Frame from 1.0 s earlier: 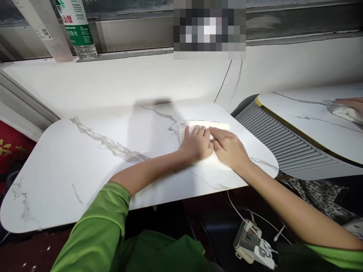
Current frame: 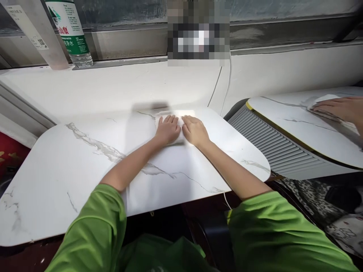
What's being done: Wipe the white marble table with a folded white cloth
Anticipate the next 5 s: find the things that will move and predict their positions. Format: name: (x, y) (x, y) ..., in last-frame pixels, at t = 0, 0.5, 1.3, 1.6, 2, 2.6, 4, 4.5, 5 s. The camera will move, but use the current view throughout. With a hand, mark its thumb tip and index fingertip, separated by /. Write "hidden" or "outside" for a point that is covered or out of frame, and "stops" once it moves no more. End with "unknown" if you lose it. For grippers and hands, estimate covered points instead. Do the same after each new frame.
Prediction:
left hand: (177, 125)/(177, 118) (162, 161)/(163, 147) (145, 124)/(146, 116) (143, 152)/(145, 141) (122, 162)/(127, 149) (115, 124)/(119, 118) (94, 129)/(99, 122) (119, 157)/(120, 145) (140, 149)/(142, 139)
right hand: (184, 124)/(180, 118) (165, 159)/(161, 146) (150, 122)/(147, 117) (147, 150)/(144, 138) (127, 161)/(125, 147) (121, 122)/(119, 118) (99, 127)/(99, 123) (123, 156)/(119, 144) (146, 146)/(140, 137)

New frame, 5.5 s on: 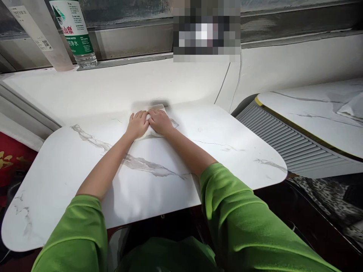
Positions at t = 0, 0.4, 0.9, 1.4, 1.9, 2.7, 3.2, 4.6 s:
left hand: (146, 120)/(149, 114) (158, 143)/(158, 132) (220, 162)/(217, 146) (191, 117)/(191, 112) (186, 113)/(186, 108) (180, 157)/(180, 143) (159, 117)/(161, 111) (138, 124)/(140, 118)
right hand: (151, 118)/(146, 115) (164, 139)/(157, 131) (224, 156)/(210, 143) (195, 116)/(187, 112) (189, 112)/(182, 109) (183, 153)/(175, 141) (163, 115)/(158, 113) (142, 126)/(139, 118)

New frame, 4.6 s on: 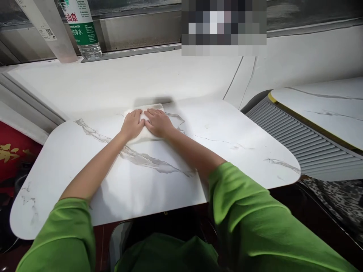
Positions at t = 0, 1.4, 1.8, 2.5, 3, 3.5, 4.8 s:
left hand: (142, 119)/(145, 113) (113, 129)/(118, 122) (113, 126)/(118, 118) (76, 188)/(86, 170) (89, 135)/(95, 127) (94, 128)/(99, 121) (126, 122)/(129, 116)
right hand: (146, 121)/(143, 113) (117, 130)/(117, 122) (119, 126)/(118, 119) (76, 195)/(83, 169) (91, 135)/(94, 128) (98, 128)/(99, 121) (131, 124)/(128, 116)

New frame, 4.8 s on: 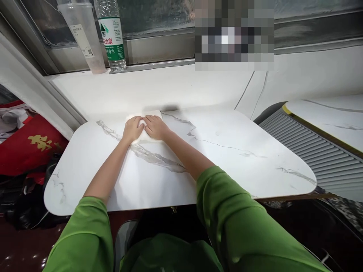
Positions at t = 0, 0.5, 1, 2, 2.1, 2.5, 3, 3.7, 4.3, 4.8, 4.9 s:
left hand: (142, 124)/(144, 119) (171, 166)/(169, 152) (174, 130)/(175, 122) (217, 161)/(213, 147) (220, 159)/(217, 145) (206, 123)/(206, 118) (197, 117)/(196, 112) (192, 163)/(189, 148) (168, 116)/(171, 111) (164, 143)/(165, 133) (160, 154)/(162, 143)
right hand: (146, 126)/(143, 119) (175, 169)/(167, 153) (178, 131)/(173, 123) (219, 164)/(209, 145) (226, 161)/(214, 144) (211, 124)/(204, 117) (201, 118)/(196, 111) (195, 161)/(188, 147) (172, 117)/(169, 112) (167, 143)/(165, 132) (162, 155)/(163, 141)

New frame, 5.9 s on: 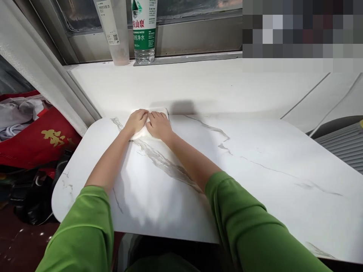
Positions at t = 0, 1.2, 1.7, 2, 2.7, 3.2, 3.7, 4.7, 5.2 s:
left hand: (145, 114)/(149, 114) (84, 167)/(93, 152) (111, 122)/(115, 117) (111, 132)/(115, 124) (125, 178)/(132, 159) (136, 121)/(140, 115) (142, 138)/(146, 128) (167, 121)/(171, 113) (172, 130)/(173, 120)
right hand: (150, 121)/(148, 117) (82, 176)/(90, 154) (110, 127)/(113, 118) (111, 136)/(114, 125) (125, 184)/(125, 164) (139, 122)/(136, 116) (146, 140)/(143, 131) (173, 119)/(164, 115) (176, 130)/(169, 122)

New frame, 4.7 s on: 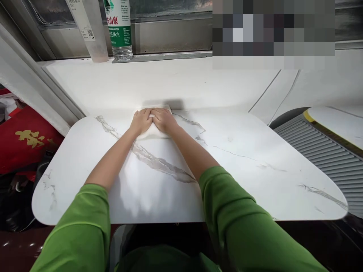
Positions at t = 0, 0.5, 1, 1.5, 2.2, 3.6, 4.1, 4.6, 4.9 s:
left hand: (150, 117)/(154, 111) (154, 126)/(156, 116) (185, 198)/(187, 173) (183, 122)/(183, 113) (242, 176)/(229, 153) (269, 165)/(251, 148) (300, 167)/(279, 149) (253, 125)/(248, 116) (245, 111)/(239, 105)
right hand: (155, 116)/(148, 113) (158, 126)/(152, 119) (187, 196)/(174, 171) (187, 121)/(175, 119) (239, 172)/(224, 155) (263, 161)/(244, 144) (293, 159)/(269, 143) (255, 121)/(243, 115) (247, 110)/(236, 104)

